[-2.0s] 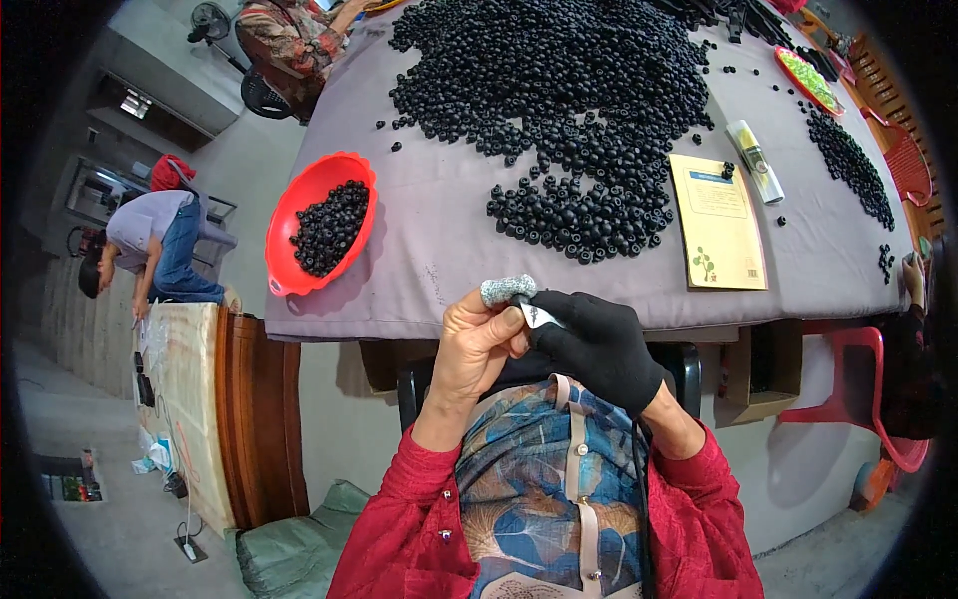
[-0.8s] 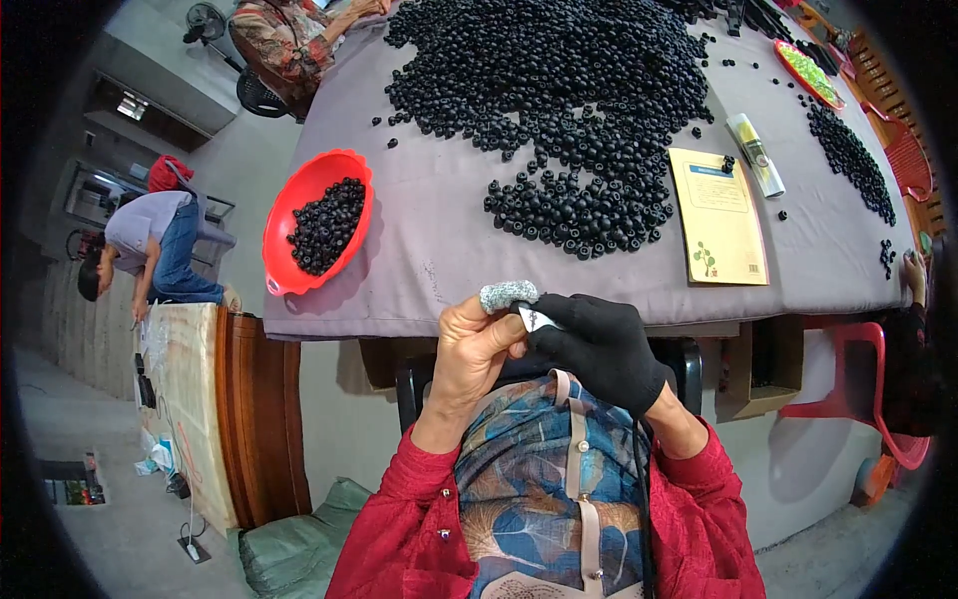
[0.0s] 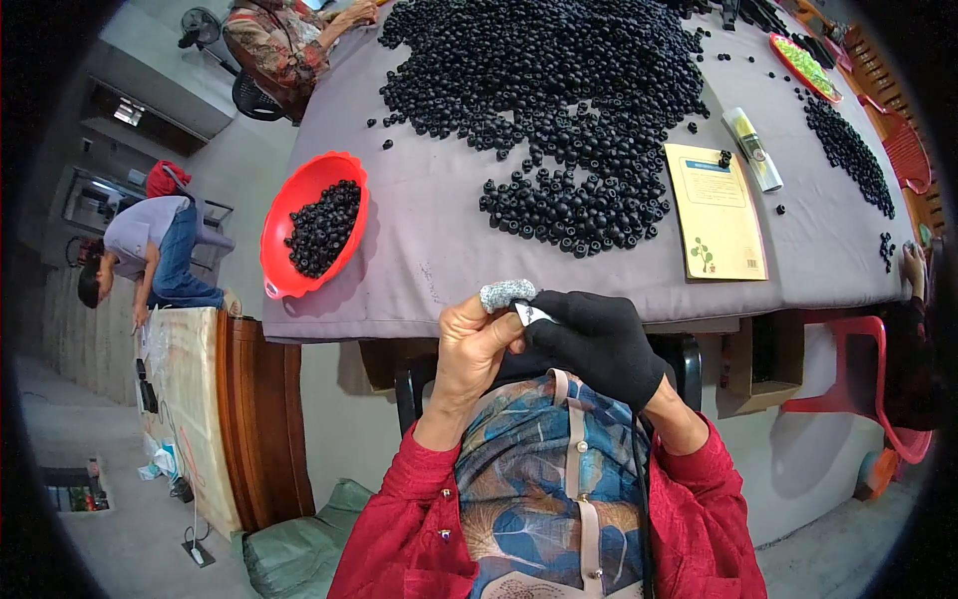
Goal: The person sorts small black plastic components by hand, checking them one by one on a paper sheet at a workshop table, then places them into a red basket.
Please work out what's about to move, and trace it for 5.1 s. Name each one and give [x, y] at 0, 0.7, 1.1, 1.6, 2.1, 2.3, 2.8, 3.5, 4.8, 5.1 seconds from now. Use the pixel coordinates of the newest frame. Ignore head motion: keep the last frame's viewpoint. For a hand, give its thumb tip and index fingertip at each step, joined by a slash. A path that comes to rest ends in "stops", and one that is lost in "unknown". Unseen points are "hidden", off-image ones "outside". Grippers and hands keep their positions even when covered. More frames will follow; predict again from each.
small trimming knife with white wrapped handle: [533, 314] [533, 311] [532, 309] [532, 307] [533, 307] [534, 304] [536, 310] [534, 310] [570, 273] [570, 273]
small black plastic bead: [513, 305] [515, 302] [514, 301] [514, 299] [515, 300] [516, 300] [515, 296] [513, 292] [529, 296] [531, 297]
right hand: [537, 333]/[532, 303] [539, 329]/[533, 304] [539, 329]/[531, 305] [541, 327]/[535, 302] [540, 328]/[534, 302] [539, 323]/[534, 300] [541, 325]/[534, 303] [536, 328]/[531, 305] [547, 292]/[538, 266] [552, 286]/[536, 267]

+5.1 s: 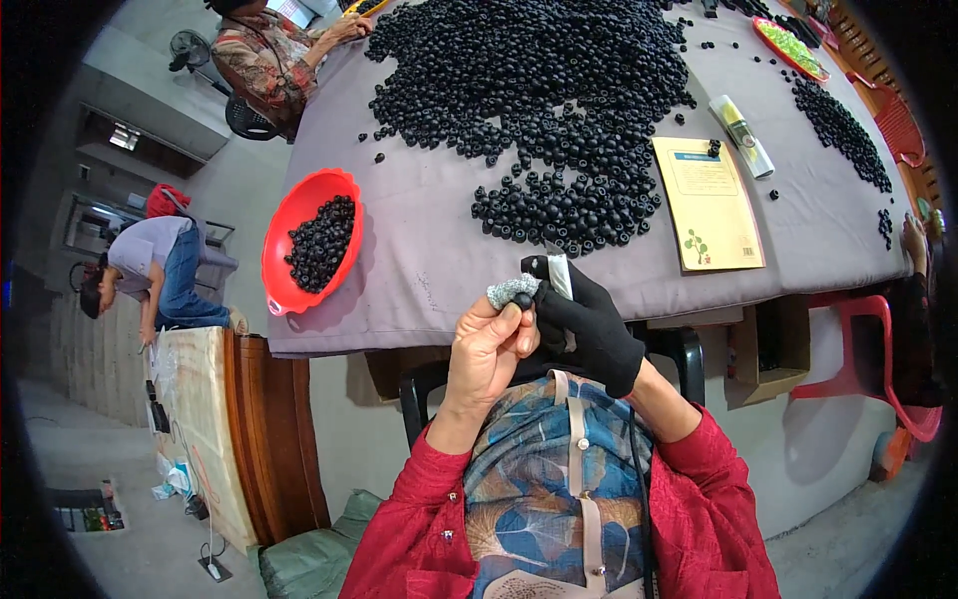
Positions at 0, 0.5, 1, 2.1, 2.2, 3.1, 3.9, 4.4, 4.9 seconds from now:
small trimming knife with white wrapped handle: [560, 274] [548, 280] [558, 273] [572, 261] [572, 261] [522, 314] stops
small black plastic bead: hidden hidden hidden [520, 236] [518, 241] [505, 297] stops
left hand: [509, 304]/[523, 300] [523, 307]/[538, 301] [340, 255]/[340, 244] [525, 244]/[518, 231] [519, 248]/[513, 234] [502, 302]/[507, 279] stops
right hand: [543, 289]/[527, 271] [533, 291]/[521, 290] [544, 285]/[535, 284] [557, 269]/[549, 272] [558, 267]/[550, 271] [527, 335]/[522, 299] stops

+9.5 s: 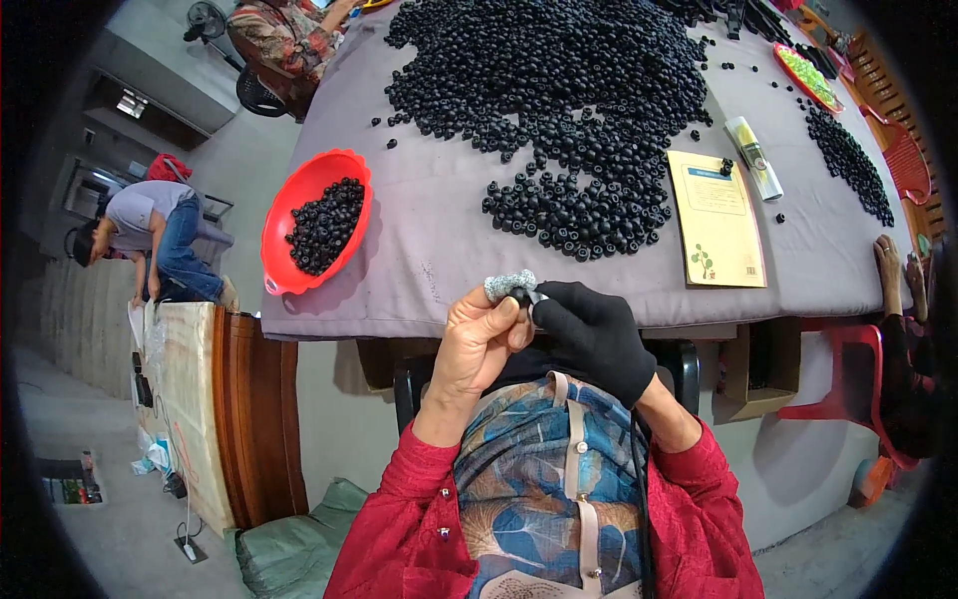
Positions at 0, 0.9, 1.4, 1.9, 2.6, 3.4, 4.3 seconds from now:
small trimming knife with white wrapped handle: [536, 302] [564, 284] [555, 283] [564, 277] [581, 267] [579, 268] [561, 286]
left hand: [512, 302]/[524, 287] [516, 303]/[527, 304] [529, 302]/[540, 290] [338, 228]/[324, 213] [526, 235]/[520, 216] [514, 244]/[511, 237] [544, 325]/[552, 314]
right hand: [540, 325]/[531, 300] [545, 298]/[534, 279] [542, 294]/[527, 287] [550, 288]/[539, 277] [567, 276]/[557, 276] [563, 275]/[555, 272] [546, 339]/[533, 290]

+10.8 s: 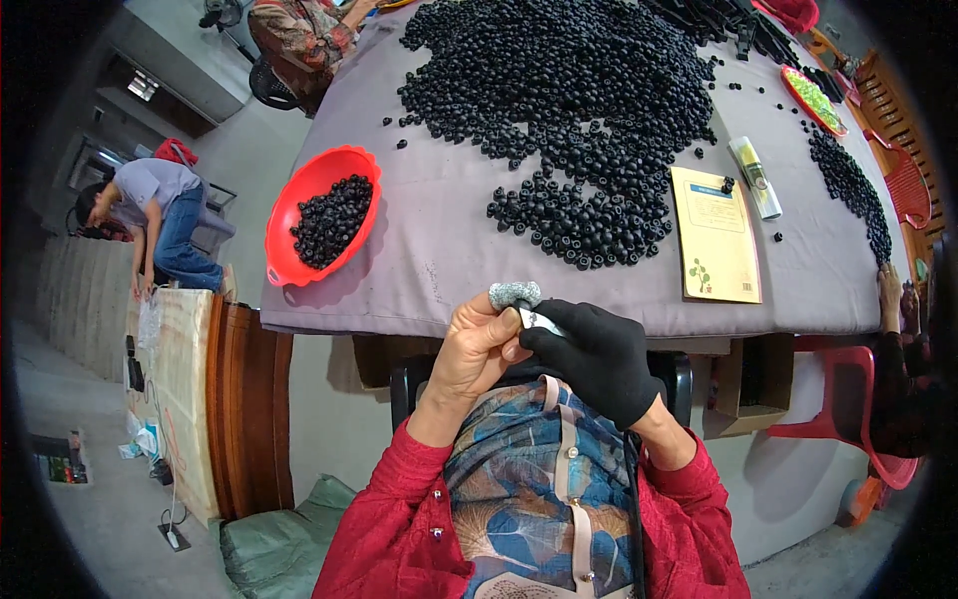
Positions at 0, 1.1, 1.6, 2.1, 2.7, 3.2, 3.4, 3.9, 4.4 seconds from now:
small trimming knife with white wrapped handle: [536, 320] [536, 319] [542, 314] [535, 320] [536, 317] [545, 292] [570, 286] [564, 291] [588, 282]
left hand: [513, 310]/[526, 291] [512, 311]/[527, 296] [513, 312]/[528, 297] [508, 308]/[525, 292] [508, 310]/[524, 297] [511, 303]/[525, 293] [522, 311]/[535, 304] [525, 310]/[533, 310] [353, 219]/[351, 213]
right hand: [536, 341]/[540, 308] [537, 339]/[535, 307] [539, 336]/[538, 304] [536, 338]/[537, 305] [538, 338]/[534, 307] [539, 347]/[541, 300] [545, 343]/[545, 292] [533, 344]/[530, 304] [564, 291]/[557, 285]

